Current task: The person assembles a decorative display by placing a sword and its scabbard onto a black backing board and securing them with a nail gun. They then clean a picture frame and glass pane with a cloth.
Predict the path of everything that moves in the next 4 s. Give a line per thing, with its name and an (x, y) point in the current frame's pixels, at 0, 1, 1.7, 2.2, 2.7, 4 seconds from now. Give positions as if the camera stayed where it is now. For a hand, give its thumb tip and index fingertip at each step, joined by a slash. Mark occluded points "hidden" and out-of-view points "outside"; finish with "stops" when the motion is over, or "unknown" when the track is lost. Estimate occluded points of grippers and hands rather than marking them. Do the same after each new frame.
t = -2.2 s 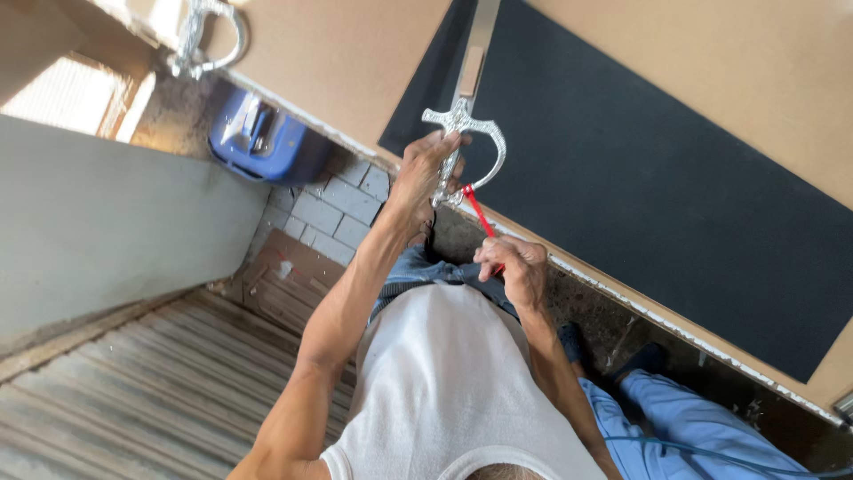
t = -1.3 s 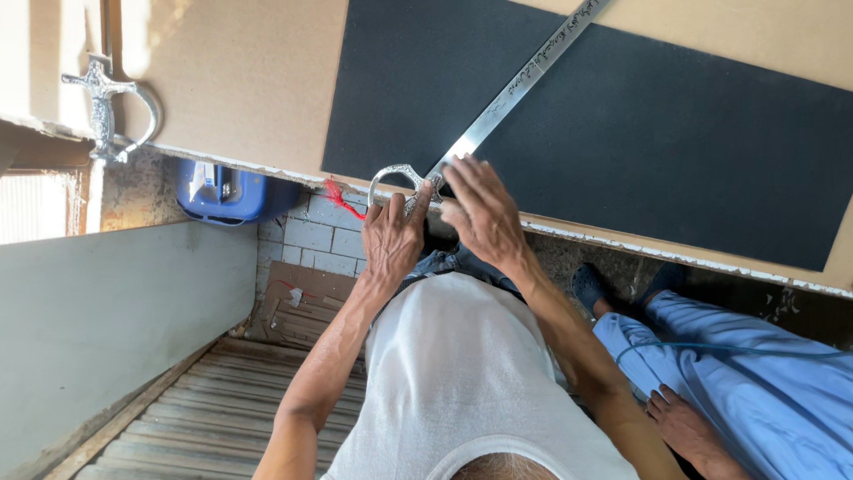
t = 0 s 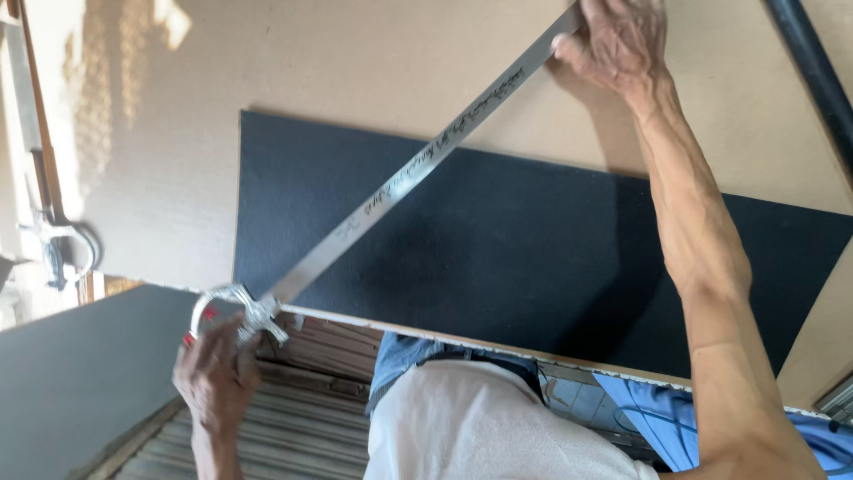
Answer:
silver sword with red tassel: (426, 160) (536, 240) (515, 255) (488, 246) (510, 248) (516, 249)
left hand: (244, 332)/(240, 317) (310, 219)/(329, 205) (290, 237)/(252, 200) (238, 226)/(226, 203) (264, 236)/(250, 212) (277, 225)/(265, 204)
right hand: (560, 34)/outside (653, 283)/(670, 266) (724, 331)/(779, 317) (744, 320)/(767, 309) (749, 313)/(768, 302) (757, 328)/(770, 320)

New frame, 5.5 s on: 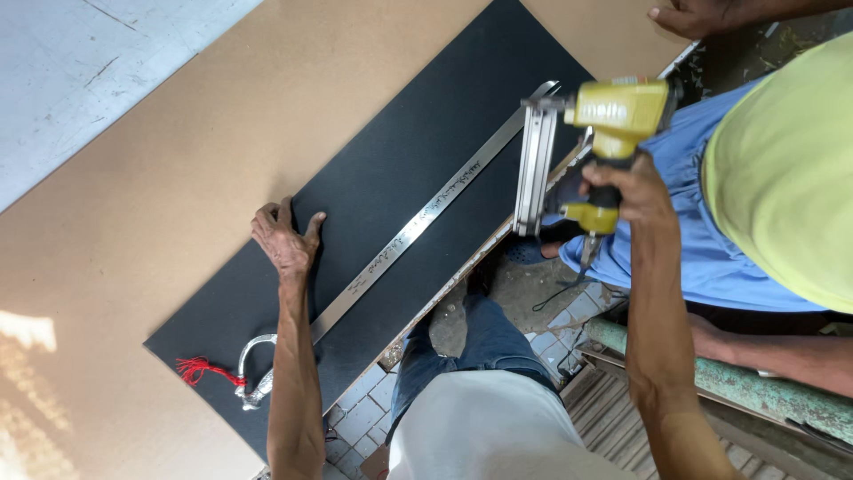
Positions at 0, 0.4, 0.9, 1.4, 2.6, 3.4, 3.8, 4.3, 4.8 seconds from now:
silver sword with red tassel: (411, 232) (411, 232) (407, 196) (403, 210) (378, 248) (376, 265) (384, 261) (436, 248) (428, 261)
black backing board: (386, 220) (389, 232) (387, 198) (379, 210) (353, 286) (348, 290) (354, 286) (414, 261) (416, 247)
yellow nail gun: (593, 147) (561, 268) (550, 264) (532, 265) (413, 365) (392, 409) (396, 422) (480, 356) (717, 278)
left hand: (327, 215)/(290, 199) (331, 215)/(297, 199) (347, 283)/(299, 265) (358, 341)/(325, 305) (350, 416)/(295, 355) (364, 431)/(302, 369) (374, 433)/(310, 363) (389, 426)/(347, 350) (471, 322)/(432, 266)
right hand: (590, 174)/(595, 153) (561, 289)/(560, 259) (565, 274)/(558, 248) (551, 272)/(538, 246) (436, 360)/(411, 349) (414, 385)/(412, 385) (418, 382)/(403, 377) (500, 357)/(484, 351) (712, 286)/(713, 266)

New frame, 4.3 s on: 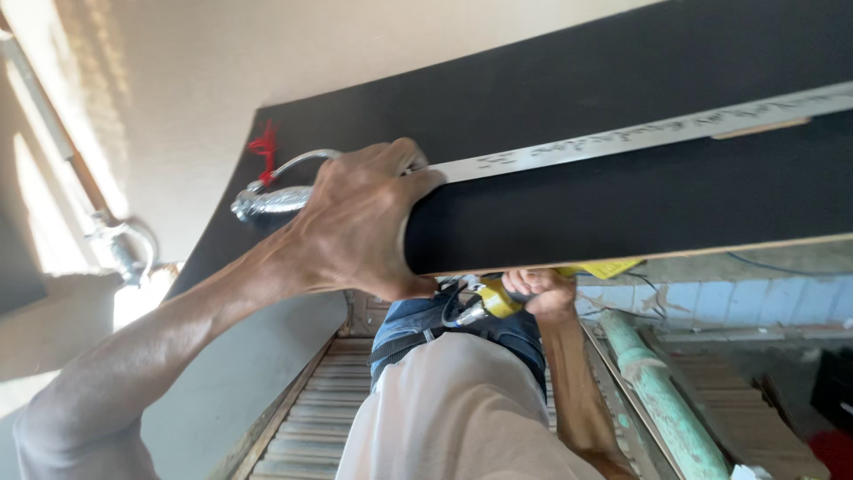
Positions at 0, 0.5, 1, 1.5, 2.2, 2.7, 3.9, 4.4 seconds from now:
silver sword with red tassel: (600, 144) (534, 155) (561, 126) (592, 127) (597, 127) (603, 129) (518, 151) (518, 151)
black backing board: (573, 140) (541, 132) (614, 101) (638, 117) (636, 114) (633, 118) (523, 163) (562, 162)
yellow nail gun: (533, 280) (813, 376) outside (765, 198) (729, 203) (693, 219) outside outside
left hand: (425, 284)/(430, 186) (538, 243)/(547, 163) (621, 201)/(624, 119) (680, 192)/(666, 109) (681, 200)/(663, 119) (683, 198)/(669, 121) (573, 252)/(549, 245) (559, 237)/(567, 239)
right hand: (541, 291)/(531, 276) (794, 376)/(815, 361) (837, 254)/(834, 226) (729, 217)/(716, 188) (703, 220)/(690, 194) (680, 222)/(667, 199) outside (547, 88)/(559, 73)

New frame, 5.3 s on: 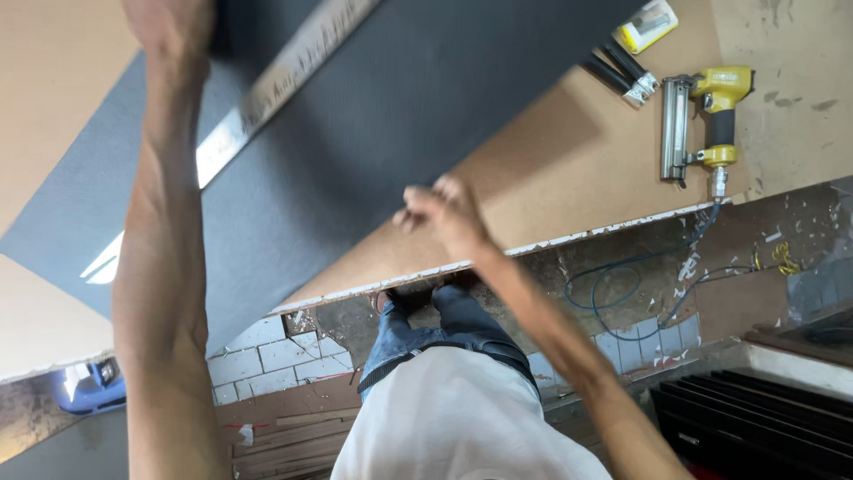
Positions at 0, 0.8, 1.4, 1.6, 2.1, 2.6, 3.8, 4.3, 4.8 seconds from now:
black backing board: (340, 127) (342, 215) (359, 230) stops
black scabbard with silver ends: (602, 72) (518, 7) (425, 108) (401, 182) (354, 262) (377, 276) (386, 264) (390, 264) (392, 245)
left hand: (254, 3)/(245, 11) (348, 127)/(344, 120) (309, 133)/(295, 100) (281, 150)/(261, 176) (215, 253)/(202, 290) (286, 301)/(246, 288) (328, 282)/(313, 264) (330, 280)/(317, 261) (327, 261)/(308, 243)
right hand: (411, 192)/(414, 199) (590, 79)/(594, 47) (529, 140)/(557, 127) (520, 172)/(533, 158) (519, 189)/(526, 190) (543, 237)/(553, 208) (563, 226)/(574, 199) (566, 231)/(578, 204) (554, 225)/(572, 198)

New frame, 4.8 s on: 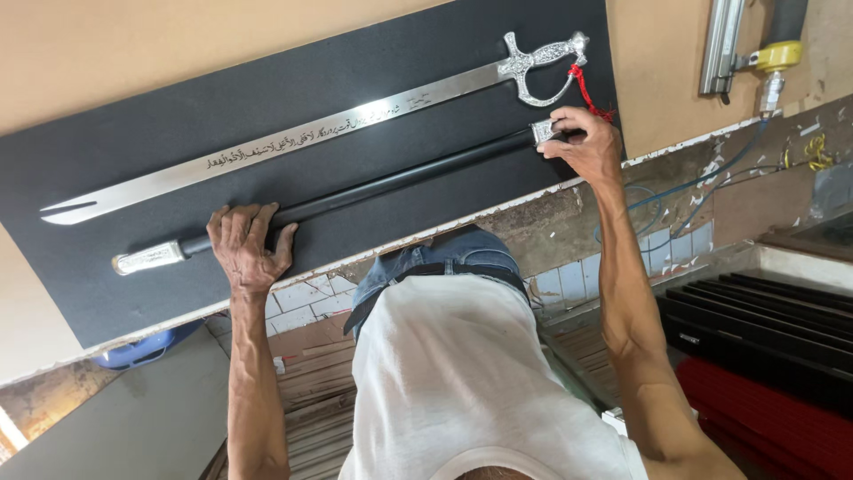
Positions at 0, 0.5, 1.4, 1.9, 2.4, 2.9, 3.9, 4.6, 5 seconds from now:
black backing board: (327, 160) (327, 160) (327, 160) (282, 157) (287, 139) (304, 143) (345, 153) (382, 145) (426, 138)
yellow nail gun: (757, 27) (757, 27) (703, 46) (694, 63) (609, 300) (604, 292) (615, 258) (558, 247) (527, 225)
black scabbard with silver ends: (353, 196) (376, 189) (314, 211) (314, 211) (314, 211) (324, 183) (350, 182) (360, 162) (402, 152)
left hand: (298, 223)/(275, 207) (323, 200)/(287, 173) (422, 145)/(382, 112) (252, 91)/(225, 62) (314, 60)/(296, 27) (384, 186)/(379, 153) (375, 213)/(380, 164) (379, 230)/(381, 145) (405, 229)/(408, 137)
right hand: (540, 149)/(557, 115) (643, 111)/(659, 83) (703, 80)/(714, 69) (736, 148)/(744, 148) (613, 320)/(623, 309) (600, 302)/(617, 279) (607, 267)/(615, 243) (551, 265)/(556, 236) (517, 238)/(519, 208)

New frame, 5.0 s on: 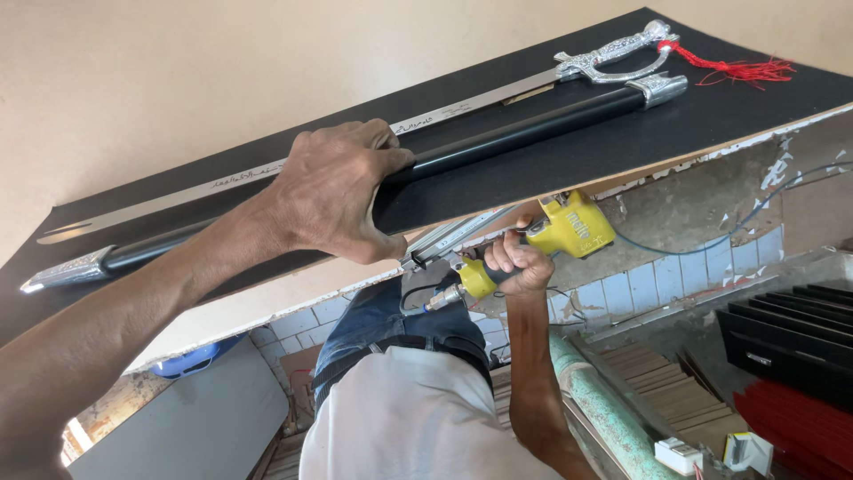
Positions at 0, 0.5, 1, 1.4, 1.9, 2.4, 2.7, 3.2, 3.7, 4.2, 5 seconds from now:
black backing board: (393, 160) (406, 164) (400, 169) (403, 170) (407, 172) (378, 161) (329, 177) (354, 183) stops
yellow nail gun: (520, 240) (523, 247) (514, 254) (508, 259) (509, 258) (614, 277) (706, 324) (707, 235) (732, 147) (751, 111) (724, 120)
black scabbard with silver ends: (380, 173) (393, 177) (387, 180) (393, 180) (397, 185) (360, 183) (346, 210) (371, 206) stops
left hand: (390, 245)/(394, 159) (400, 257)/(403, 166) (399, 259)/(401, 171) (403, 258)/(403, 171) (392, 262)/(397, 175) (372, 254)/(371, 175) (391, 261)/(382, 190) (610, 173)/(612, 186) (571, 93)/(570, 124) (655, 97)/(643, 86) (738, 103)/(722, 57)
right hand: (521, 254)/(521, 224) (520, 253)/(523, 233) (512, 262)/(515, 239) (504, 268)/(505, 241) (504, 265)/(510, 240) (609, 292)/(623, 267) (709, 343)/(701, 352) (698, 260)/(714, 221) (735, 170)/(744, 137) (774, 118)/(766, 95) (748, 131)/(730, 116)

